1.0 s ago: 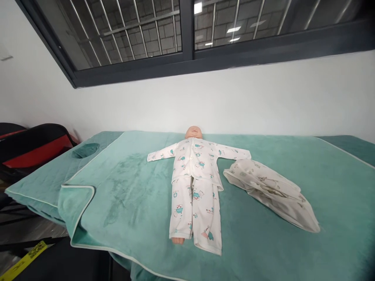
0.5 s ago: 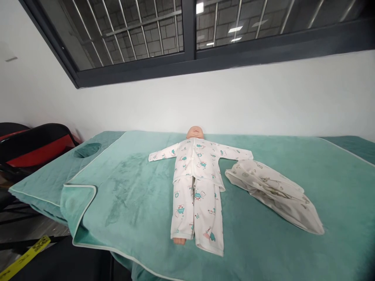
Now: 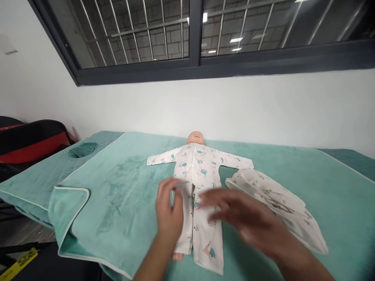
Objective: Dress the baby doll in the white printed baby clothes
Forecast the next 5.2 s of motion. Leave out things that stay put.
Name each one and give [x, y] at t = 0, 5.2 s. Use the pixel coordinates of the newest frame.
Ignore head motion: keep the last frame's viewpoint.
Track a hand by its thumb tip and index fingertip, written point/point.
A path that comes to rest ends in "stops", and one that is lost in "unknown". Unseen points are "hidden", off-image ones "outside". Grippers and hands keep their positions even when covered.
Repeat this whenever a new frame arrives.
left hand: [175, 194]/[179, 185] [192, 152]/[194, 152]

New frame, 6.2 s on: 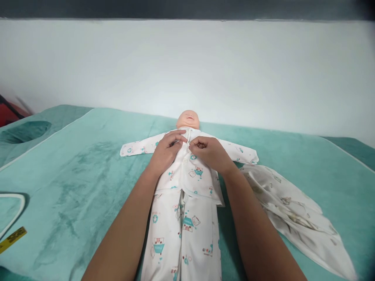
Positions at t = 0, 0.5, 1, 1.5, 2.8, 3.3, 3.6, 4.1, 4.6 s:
white baby shirt with teal print: [188, 164] [187, 163] [187, 163] [188, 164] [197, 160] [197, 158] [186, 145] [220, 161] [219, 162]
left hand: [181, 143]/[188, 143] [181, 142]/[188, 143] [186, 158]/[188, 157] [187, 159]/[187, 160] [176, 141]/[176, 144] [184, 145]/[182, 143] [167, 136]/[164, 137] [140, 136]/[136, 132] [135, 144]/[143, 134]
right hand: [193, 149]/[193, 152] [193, 143]/[193, 147] [191, 159]/[203, 166] [193, 168]/[200, 173] [227, 149]/[229, 146] [226, 148]/[224, 148] [189, 139]/[198, 146] [241, 146]/[243, 151] [237, 143]/[236, 141]

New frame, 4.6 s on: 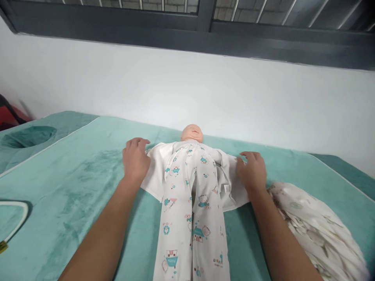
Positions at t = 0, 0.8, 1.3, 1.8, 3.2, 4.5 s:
baby doll with white cloth body: [192, 165] [192, 165] [191, 169] [204, 168] [193, 160] [186, 159]
white baby shirt with teal print: [223, 175] [162, 170] [161, 173] [171, 175] [231, 185] hidden
left hand: [145, 154]/[152, 145] [159, 148]/[161, 147] [157, 149]/[160, 145] [156, 156]/[160, 148] [223, 165]/[221, 160] [218, 157]/[218, 150]
right hand: [238, 158]/[237, 155] [169, 155]/[168, 155] [166, 155]/[164, 151] [178, 149]/[175, 143] [230, 158]/[225, 153] unknown

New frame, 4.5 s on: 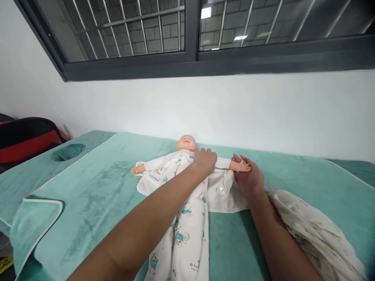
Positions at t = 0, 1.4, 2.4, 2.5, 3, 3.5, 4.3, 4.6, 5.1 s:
white baby pants with teal print: [183, 226] [180, 226] [182, 222] [182, 227] [182, 231] [177, 252] outside outside outside
left hand: [210, 165]/[212, 159] [174, 170]/[168, 176] [167, 191]/[166, 182] [167, 204]/[166, 186] [165, 206]/[162, 203] outside/[170, 230] outside/[172, 234] outside/[169, 198] [150, 204]/[153, 152]

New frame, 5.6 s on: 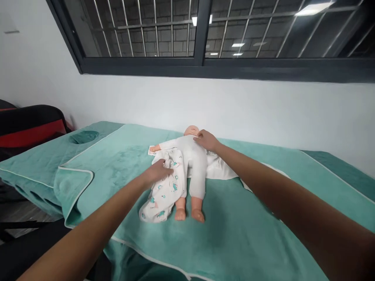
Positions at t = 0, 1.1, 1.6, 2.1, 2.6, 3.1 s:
baby doll with white cloth body: [191, 154] [190, 146] [147, 132] [141, 135] stops
white baby shirt with teal print: [215, 166] [215, 166] [215, 166] [215, 166] [202, 164] [209, 167]
white baby pants with teal print: hidden [157, 151] [157, 151] [157, 151] [166, 181] [176, 196]
right hand: [195, 139]/[198, 138] [193, 130]/[190, 135] [158, 120]/[157, 124] [157, 125]/[159, 130] [191, 153]/[194, 152] [218, 178]/[218, 175]

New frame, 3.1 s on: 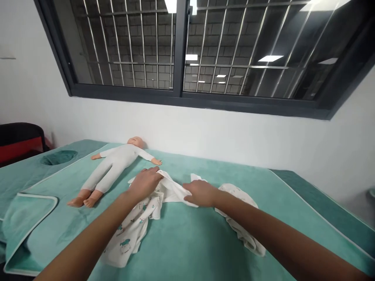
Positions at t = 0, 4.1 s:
cream baby garment with olive print: [241, 212] [262, 206]
right hand: [183, 201]/[185, 197] [237, 211]/[235, 200]

